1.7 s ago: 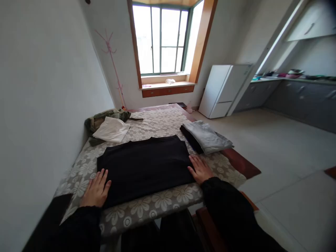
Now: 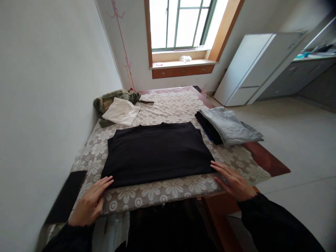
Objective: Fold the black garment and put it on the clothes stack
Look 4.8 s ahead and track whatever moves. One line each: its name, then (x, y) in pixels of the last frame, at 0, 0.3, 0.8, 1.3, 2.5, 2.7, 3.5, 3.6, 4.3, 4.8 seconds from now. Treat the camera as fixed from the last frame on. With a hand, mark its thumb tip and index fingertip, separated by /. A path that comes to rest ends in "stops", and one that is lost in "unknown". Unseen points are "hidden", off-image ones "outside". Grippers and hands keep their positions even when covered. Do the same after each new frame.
black garment: (156, 154) (157, 154) (159, 151) (160, 149) (165, 171) (164, 162) (161, 164) (161, 164) (161, 165) (159, 166)
left hand: (103, 195)/(114, 182) (106, 191)/(111, 181) (100, 192)/(107, 179) (100, 186)/(106, 181) (77, 188)/(74, 182) (103, 151)/(102, 147) (113, 152)/(113, 151) (113, 152)/(113, 152) (112, 155)/(111, 154) (98, 180)/(96, 179)
right hand: (217, 178)/(210, 166) (216, 170)/(211, 167) (217, 161)/(214, 161) (219, 158)/(215, 156) (246, 171)/(240, 169) (219, 143)/(215, 143) (203, 144)/(203, 144) (203, 145)/(202, 144) (207, 146)/(205, 145) (227, 164)/(225, 162)

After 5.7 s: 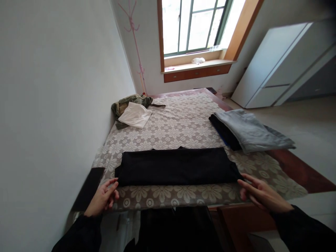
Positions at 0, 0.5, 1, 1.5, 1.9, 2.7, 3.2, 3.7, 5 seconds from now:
left hand: (119, 181)/(118, 180) (124, 180)/(118, 188) (134, 172)/(131, 176) (163, 166)/(161, 154) (140, 167)/(140, 155) (173, 167)/(173, 155) (169, 167)/(169, 154) stops
right hand: (237, 178)/(234, 174) (234, 177)/(236, 183) (220, 169)/(219, 164) (177, 165)/(177, 153) (202, 164)/(204, 151) (174, 168)/(171, 156) (174, 167)/(174, 154) (172, 167)/(170, 154) (172, 166)/(171, 154)

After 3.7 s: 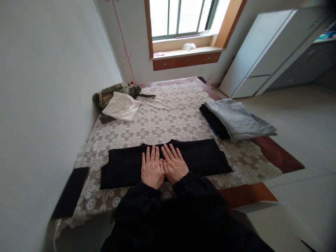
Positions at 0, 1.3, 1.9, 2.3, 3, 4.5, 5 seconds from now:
black garment: (164, 162) (164, 162) (164, 162) (164, 162) (164, 162) (166, 161) (179, 157)
left hand: (161, 161)/(159, 147) (161, 161)/(160, 148) (145, 161)/(143, 148) (130, 163)/(129, 150) (120, 164)/(117, 152) (98, 193)/(90, 184) (155, 189)/(142, 167)
right hand: (164, 161)/(161, 148) (164, 161)/(162, 148) (183, 156)/(182, 142) (196, 154)/(196, 140) (207, 154)/(205, 141) (103, 188)/(105, 183) (163, 154)/(161, 147)

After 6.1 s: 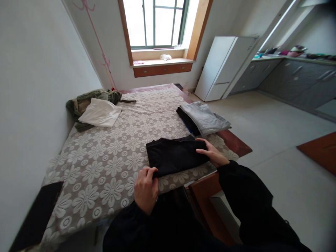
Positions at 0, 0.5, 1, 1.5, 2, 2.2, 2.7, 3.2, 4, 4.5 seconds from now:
left hand: (153, 177)/(157, 171) (152, 176)/(158, 166) (151, 176)/(156, 163) (153, 178)/(161, 165) (153, 180)/(163, 166) (153, 181)/(163, 166) (155, 178)/(162, 165) stops
right hand: (196, 150)/(196, 139) (191, 149)/(188, 137) (192, 149)/(189, 137) (192, 149)/(189, 136) (192, 149)/(187, 136) (192, 149)/(189, 135) (194, 153)/(192, 135) (193, 148)/(190, 134) (195, 150)/(195, 136) (195, 151)/(194, 137)

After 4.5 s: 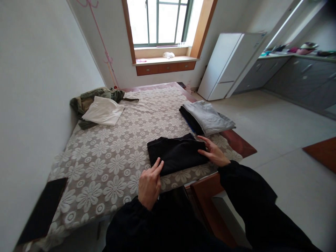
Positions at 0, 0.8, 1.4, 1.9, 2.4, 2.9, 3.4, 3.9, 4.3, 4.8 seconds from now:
black garment: (177, 154) (168, 159) (168, 157) (180, 153) (177, 153) (177, 153) (177, 153) (177, 156) (200, 164) (202, 123)
left hand: (156, 175)/(164, 162) (154, 180)/(164, 165) (154, 183)/(166, 168) (155, 181)/(165, 166) (164, 159)/(164, 149) (167, 160)/(164, 146) (151, 154)/(146, 147) (160, 158)/(165, 148) (183, 164)/(205, 157) (179, 132)/(182, 133)
right hand: (198, 151)/(197, 137) (151, 148)/(149, 143) (146, 149)/(148, 145) (160, 157)/(156, 145) (169, 153)/(160, 144) (178, 149)/(176, 138) (188, 149)/(182, 139) (188, 149)/(181, 137) (196, 160)/(191, 152) unknown

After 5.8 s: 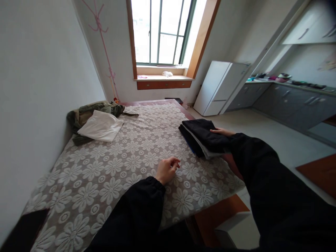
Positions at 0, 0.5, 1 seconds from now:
right hand: (208, 131)/(207, 129) (211, 131)/(214, 121) (211, 132)/(209, 127)

